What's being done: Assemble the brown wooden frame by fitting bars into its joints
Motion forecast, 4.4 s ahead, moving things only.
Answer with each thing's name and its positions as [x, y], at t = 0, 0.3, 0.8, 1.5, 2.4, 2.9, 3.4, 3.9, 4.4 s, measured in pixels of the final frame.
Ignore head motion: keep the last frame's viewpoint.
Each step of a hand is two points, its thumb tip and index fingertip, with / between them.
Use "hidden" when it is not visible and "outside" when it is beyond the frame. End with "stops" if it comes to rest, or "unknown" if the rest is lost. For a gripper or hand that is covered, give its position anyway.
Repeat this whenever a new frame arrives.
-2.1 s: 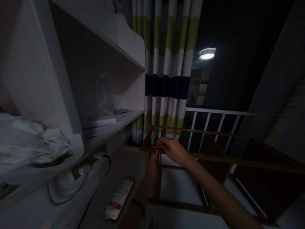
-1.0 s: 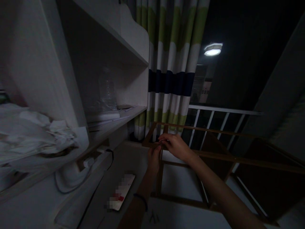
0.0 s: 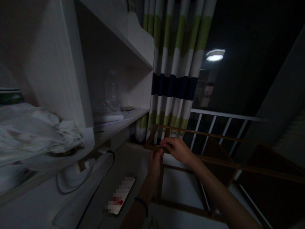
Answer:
right hand: [165, 145]/[160, 146] [166, 146]/[161, 147] [165, 145]/[160, 146] [165, 145]/[159, 147] [165, 146]/[160, 148] [164, 147]/[162, 147] [169, 147]/[158, 149] [160, 146]/[159, 147] [159, 142]/[161, 146]

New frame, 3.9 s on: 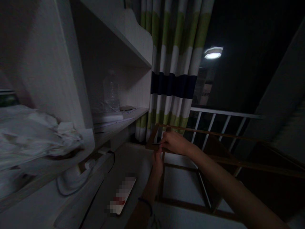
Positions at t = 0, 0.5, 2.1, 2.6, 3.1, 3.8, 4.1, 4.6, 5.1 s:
small metal hex key: [161, 143] [161, 142] [161, 140] [169, 146] [167, 152] [161, 140] [163, 142] [163, 140] [160, 144]
right hand: [161, 146]/[159, 146] [160, 141]/[162, 145] [162, 142]/[157, 137] [173, 144]/[172, 149] [165, 150]/[170, 156] [160, 137]/[165, 143] [162, 138]/[169, 144] [162, 136]/[165, 140] [161, 142]/[170, 150]

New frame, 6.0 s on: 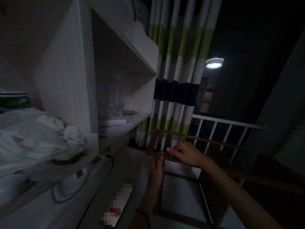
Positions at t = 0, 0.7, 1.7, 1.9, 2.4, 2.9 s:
right hand: [167, 150]/[175, 160] [166, 145]/[168, 152] [168, 149]/[171, 153] [172, 154]/[175, 155] [172, 154]/[175, 156] [171, 156]/[171, 156]

